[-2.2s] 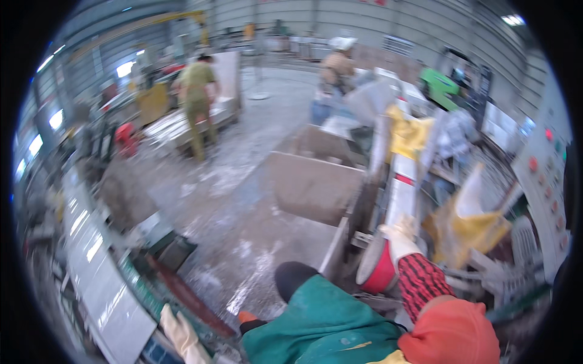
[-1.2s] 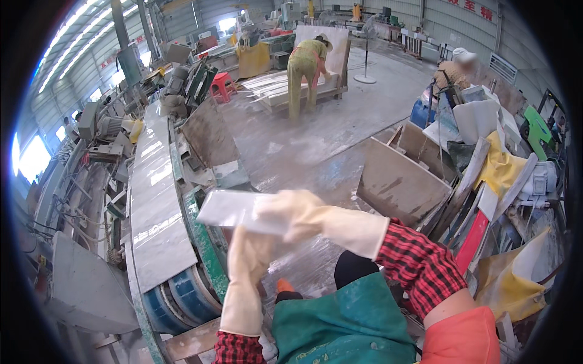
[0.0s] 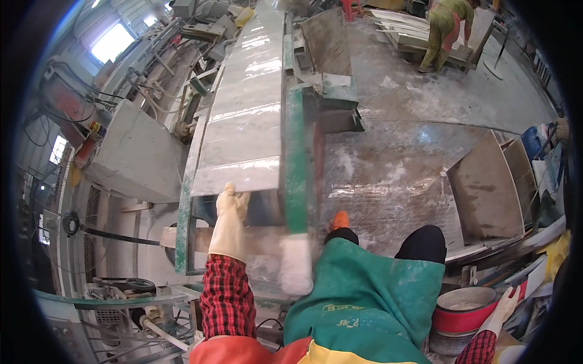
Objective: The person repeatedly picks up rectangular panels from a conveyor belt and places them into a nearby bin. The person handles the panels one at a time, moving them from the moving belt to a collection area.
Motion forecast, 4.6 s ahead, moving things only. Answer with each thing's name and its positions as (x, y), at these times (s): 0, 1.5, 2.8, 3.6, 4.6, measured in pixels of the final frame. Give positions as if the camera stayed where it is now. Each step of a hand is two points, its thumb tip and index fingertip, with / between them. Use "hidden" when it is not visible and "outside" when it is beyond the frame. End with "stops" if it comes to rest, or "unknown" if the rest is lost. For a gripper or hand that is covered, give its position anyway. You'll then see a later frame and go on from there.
left hand: (225, 183)/(233, 180) (223, 178)/(231, 185) (305, 178)/(305, 165) (308, 175)/(307, 166) (304, 175)/(303, 168)
right hand: (512, 288)/(520, 286) (503, 293)/(512, 289) (520, 277)/(519, 282) (516, 276)/(521, 280) (513, 281)/(518, 284)

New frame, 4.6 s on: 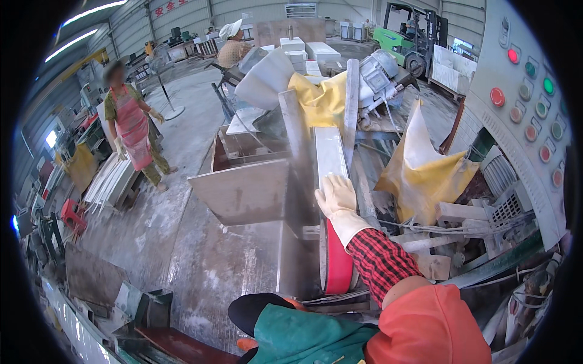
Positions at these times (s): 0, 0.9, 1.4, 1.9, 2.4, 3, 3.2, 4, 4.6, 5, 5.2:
white marble tile: (332, 164) (331, 169) (332, 173) (334, 179) (335, 194) (271, 173) (172, 276) outside outside stops
left hand: outside outside outside outside outside (163, 353)/(160, 345) (162, 340)/(164, 328) outside outside stops
right hand: (319, 191)/(325, 181) (319, 199)/(326, 187) (320, 204)/(326, 192) (321, 213)/(328, 194) (327, 219)/(343, 196) (287, 197)/(280, 176) (214, 279)/(186, 252) (183, 307)/(164, 299) (271, 227)/(264, 216) (275, 233)/(267, 223) (276, 232)/(268, 222)

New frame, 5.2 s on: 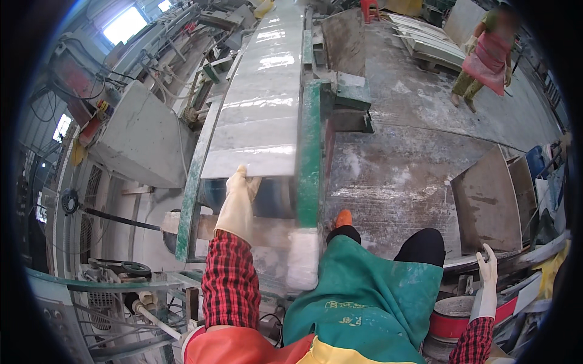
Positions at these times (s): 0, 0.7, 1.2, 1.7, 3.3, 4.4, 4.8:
white marble tile: (249, 163) (252, 161) (261, 157) (259, 150) stops
white marble tile: (528, 293) (528, 293) (526, 298) (525, 294) (521, 299) (505, 308) (507, 305)
left hand: (240, 165)/(245, 163) (232, 168)/(243, 171) (279, 164)/(275, 152) (318, 173)/(317, 155) (322, 173)/(323, 162) (331, 173)/(330, 165) (334, 172)/(332, 165)
right hand: (479, 255)/(484, 244) (481, 267)/(490, 257) (508, 300)/(514, 302) (512, 292)/(518, 296) (505, 296)/(512, 298) (488, 304)/(498, 307) (489, 305)/(504, 307)

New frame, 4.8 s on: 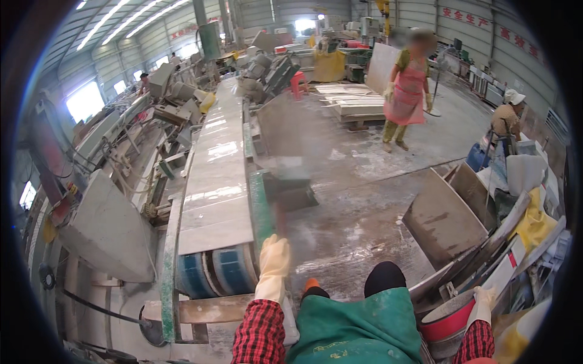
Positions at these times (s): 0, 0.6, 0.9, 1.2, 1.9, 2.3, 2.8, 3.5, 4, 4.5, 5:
white marble tile: (497, 279) (499, 274) (488, 278) (480, 285) (466, 287) (469, 287) (458, 294) (463, 271) (336, 227) (206, 254) (209, 247)
left hand: (287, 245)/(284, 240) (486, 283)/(480, 276) (483, 284)/(481, 278) (477, 284)/(471, 284) (467, 286)/(462, 286) (477, 290)/(467, 292) (460, 230)/(453, 235) (467, 263)/(463, 267) (325, 224)/(325, 215) (199, 257)/(200, 252) (203, 251)/(203, 250)
right hand: (478, 292)/(496, 283) (475, 307)/(492, 293) (474, 313)/(489, 295) (479, 312)/(493, 295) (482, 282)/(484, 273) (471, 300)/(468, 291) (471, 308)/(467, 294) (475, 284)/(471, 271) (495, 273)/(498, 263) (484, 290)/(490, 282) (484, 292)/(489, 285)

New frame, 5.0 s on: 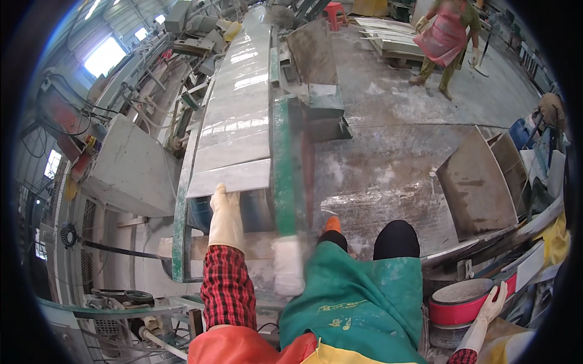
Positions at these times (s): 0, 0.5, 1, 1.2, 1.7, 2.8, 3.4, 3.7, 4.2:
white marble tile: (230, 177) (230, 176) (230, 174) (230, 174) (228, 174) (234, 169) (232, 162) stops
left hand: (222, 183)/(223, 180) (221, 181)/(222, 178) (221, 179)/(222, 178) (221, 178)/(221, 177) (220, 176)/(220, 175) (240, 176)/(239, 174) (301, 186)/(295, 170) (305, 186)/(299, 171) (306, 186)/(301, 175)
right hand: (497, 289)/(504, 283) (494, 294)/(501, 287) (491, 296)/(498, 290) (490, 297)/(497, 289) (486, 298)/(495, 291) (512, 271)/(522, 267) (510, 270)/(519, 268) (510, 271)/(519, 274) (505, 273)/(514, 277)

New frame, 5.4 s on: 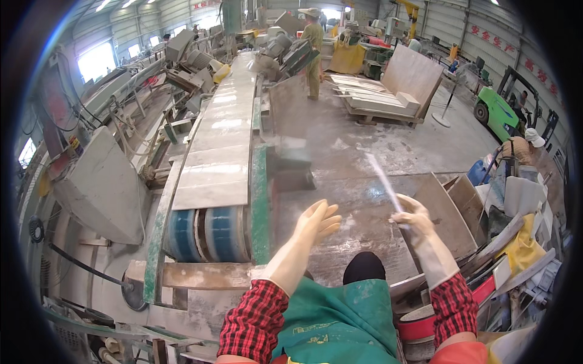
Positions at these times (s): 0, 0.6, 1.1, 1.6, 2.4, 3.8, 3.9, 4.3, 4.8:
white marble tile: (386, 187) (205, 216) (207, 218) (206, 216) (210, 214) (217, 207) stops
left hand: (321, 203)/(325, 202) (200, 223)/(199, 218) (204, 222)/(202, 220) (198, 221)/(203, 220) (202, 221)/(203, 236) (268, 230)/(267, 215) stops
right hand: (394, 221)/(397, 196) (316, 221)/(310, 196) (457, 256)/(461, 245) (467, 275)/(472, 266) (470, 276)/(478, 266) (482, 282)/(490, 281) (482, 283)/(490, 282) stops

